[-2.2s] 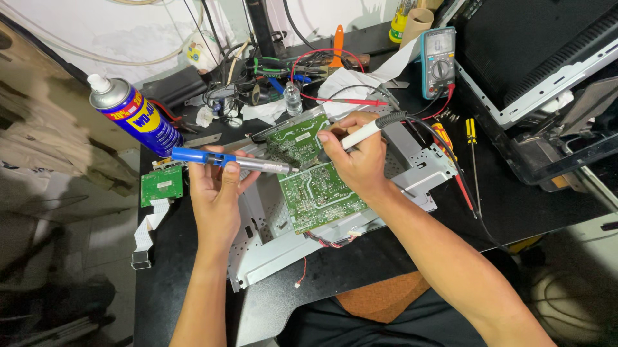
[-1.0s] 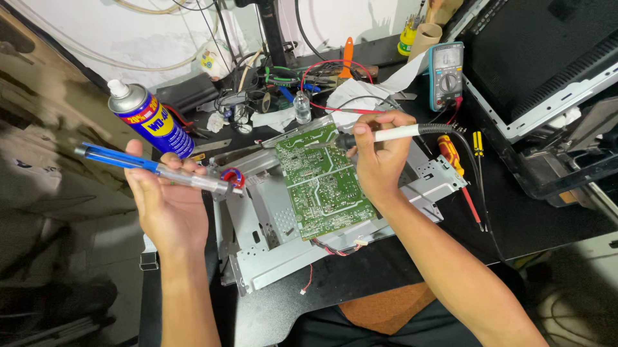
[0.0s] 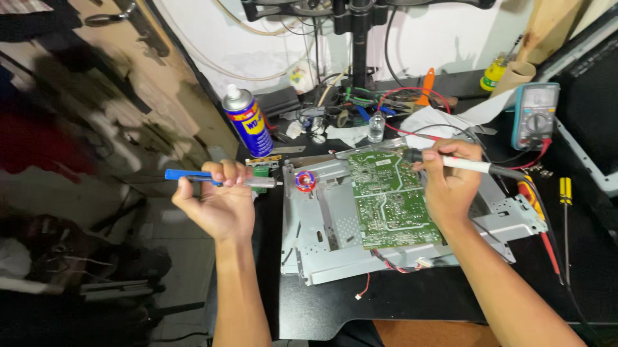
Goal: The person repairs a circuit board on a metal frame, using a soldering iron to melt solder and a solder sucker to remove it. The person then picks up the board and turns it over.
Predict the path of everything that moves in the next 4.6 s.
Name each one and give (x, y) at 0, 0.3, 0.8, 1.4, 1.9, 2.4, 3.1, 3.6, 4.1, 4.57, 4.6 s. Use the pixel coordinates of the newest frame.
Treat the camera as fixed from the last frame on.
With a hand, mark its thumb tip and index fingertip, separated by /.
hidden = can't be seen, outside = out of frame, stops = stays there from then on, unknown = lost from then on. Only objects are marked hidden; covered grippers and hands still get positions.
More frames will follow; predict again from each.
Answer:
blue and silver solder sucker: (222, 178) (217, 186) (261, 175) (277, 194) (280, 214) stops
white-handled soldering iron: (452, 162) (451, 161) (462, 151) (457, 149) (425, 163) (444, 154) (420, 162) (498, 149) hidden hidden hidden
large green and orange circuit board: (394, 198) (394, 198) (394, 198) (394, 198) (393, 202) (390, 179) (387, 142) (466, 119) (450, 124) stops
left hand: (177, 182)/(215, 185) (206, 180)/(214, 184) (268, 181)/(257, 171) (276, 189)/(261, 175) (353, 203)/(344, 193) (352, 182)/(347, 172) (364, 160)/(355, 146) (429, 141)/(418, 120) (439, 137)/(447, 121) (425, 132)/(427, 116) (425, 132)/(424, 115)
right hand: (429, 152)/(448, 147) (430, 153)/(448, 148) (448, 141)/(456, 141) (450, 141)/(439, 133) (401, 168)/(413, 147) (407, 162)/(430, 132) (368, 197)/(414, 141) (492, 164)/(469, 114) (489, 164)/(439, 140) (497, 164)/(446, 129) (498, 164)/(447, 128)

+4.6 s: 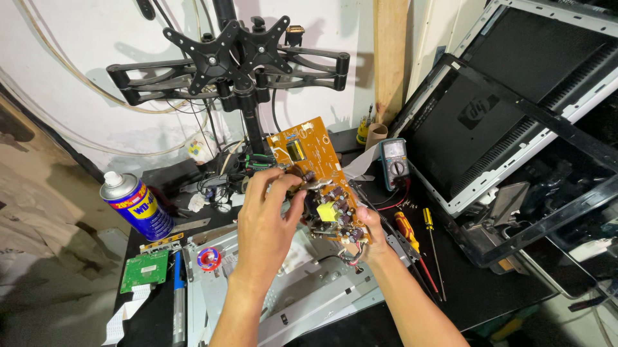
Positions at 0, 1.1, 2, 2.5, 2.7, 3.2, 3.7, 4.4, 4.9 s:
white-handled soldering iron: hidden (350, 205) (352, 206) (343, 205) (344, 205) (343, 202) (303, 231) (296, 237) (335, 200)
large green and orange circuit board: (317, 181) (313, 186) (309, 191) (312, 197) (309, 199) (304, 194) (268, 228) (271, 238) (281, 243)
left hand: (300, 194)/(295, 181) (308, 196)/(294, 170) (307, 207)/(268, 149) (304, 211)/(268, 153) (307, 215)/(262, 156) (284, 203)/(256, 155) (239, 236)/(220, 216) (241, 248)/(227, 223) (189, 254)/(192, 240)
right hand: (363, 209)/(328, 182) (351, 216)/(322, 188) (354, 214)/(323, 193) (347, 221)/(325, 199) (347, 222)/(327, 198) (318, 236)/(331, 190) (281, 271)/(292, 222) (275, 272)/(287, 227) (320, 198)/(315, 181)

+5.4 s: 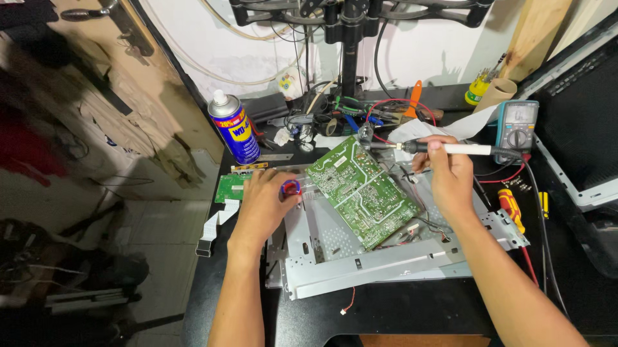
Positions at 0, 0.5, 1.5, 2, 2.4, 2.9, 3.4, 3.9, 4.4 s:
white-handled soldering iron: (444, 147) (436, 167) (406, 194) (442, 171) (440, 174) (435, 179) stops
red and blue solder wire spool: (290, 190) (316, 186) (349, 198) (310, 179) (317, 172) (328, 173) stops
left hand: (301, 205)/(295, 178) (322, 187)/(320, 179) (356, 205)/(358, 190) (318, 173)/(320, 167) (322, 170)/(329, 154) (333, 174)/(339, 162) (331, 170)/(344, 160) (338, 176)/(341, 167) (336, 175)/(341, 166)
right hand: (434, 144)/(423, 145) (422, 164)/(419, 165) (373, 193)/(380, 182) (430, 163)/(414, 156) (431, 165)/(425, 166) (419, 170)/(419, 174) (415, 172)/(416, 175) stops

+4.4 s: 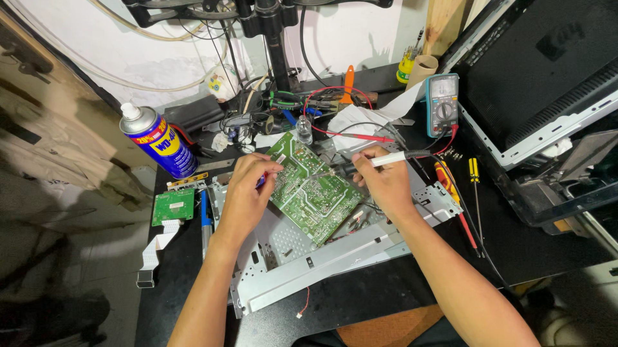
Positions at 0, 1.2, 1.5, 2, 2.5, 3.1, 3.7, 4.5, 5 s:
white-handled soldering iron: (373, 163) (370, 166) (370, 165) (370, 165) (370, 166) (370, 167) (372, 159) (334, 128) (325, 139)
red and blue solder wire spool: (262, 181) (264, 182) (264, 184) (265, 184) (265, 185) (268, 185) (230, 186) (233, 210) (242, 212)
left hand: (275, 176)/(277, 166) (277, 176)/(281, 167) (277, 177)/(281, 169) (278, 177)/(282, 171) (278, 179)/(282, 170) (280, 180)/(284, 172) (247, 174)/(247, 167) (249, 204)/(252, 180) (257, 214)/(261, 191)
right hand: (355, 158)/(356, 162) (352, 161)/(355, 162) (353, 160)/(355, 162) (353, 160)/(354, 162) (354, 160)/(356, 162) (354, 161)/(355, 163) (362, 155)/(364, 153) (330, 134)/(325, 130) (320, 148)/(315, 142)

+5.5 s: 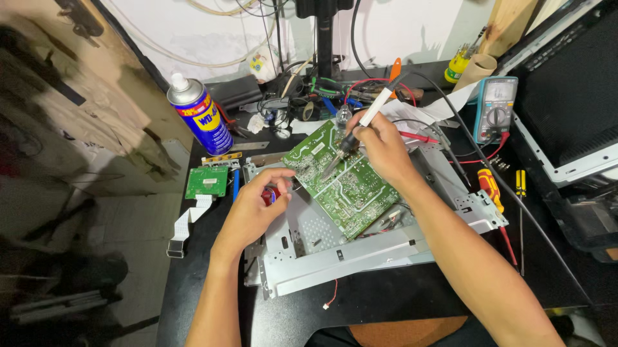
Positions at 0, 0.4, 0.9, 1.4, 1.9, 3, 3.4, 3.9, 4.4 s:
red and blue solder wire spool: (270, 195) (271, 195) (272, 196) (275, 196) (278, 198) (281, 199) (284, 199) (286, 199) (271, 194)
left hand: (291, 197)/(295, 174) (291, 198)/(294, 176) (292, 200)/(297, 177) (293, 200)/(297, 176) (295, 203)/(299, 181) (294, 202)/(301, 187) (297, 203)/(304, 187) (298, 203)/(305, 187) (289, 193)/(290, 177)
right hand: (360, 133)/(353, 130) (354, 138)/(347, 136) (353, 138)/(346, 137) (351, 137)/(348, 136) (347, 136)/(348, 133) stops

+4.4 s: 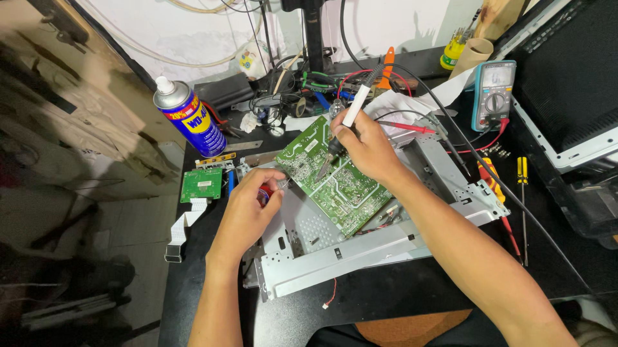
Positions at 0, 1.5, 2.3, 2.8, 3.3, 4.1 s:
red and blue solder wire spool: (264, 196) (281, 198) (282, 199) (281, 199) (269, 196) (255, 192)
left hand: (282, 193)/(282, 177) (296, 200)/(298, 181) (295, 201)/(299, 184) (296, 201)/(299, 183) (286, 196)/(288, 179) (272, 182)/(264, 166)

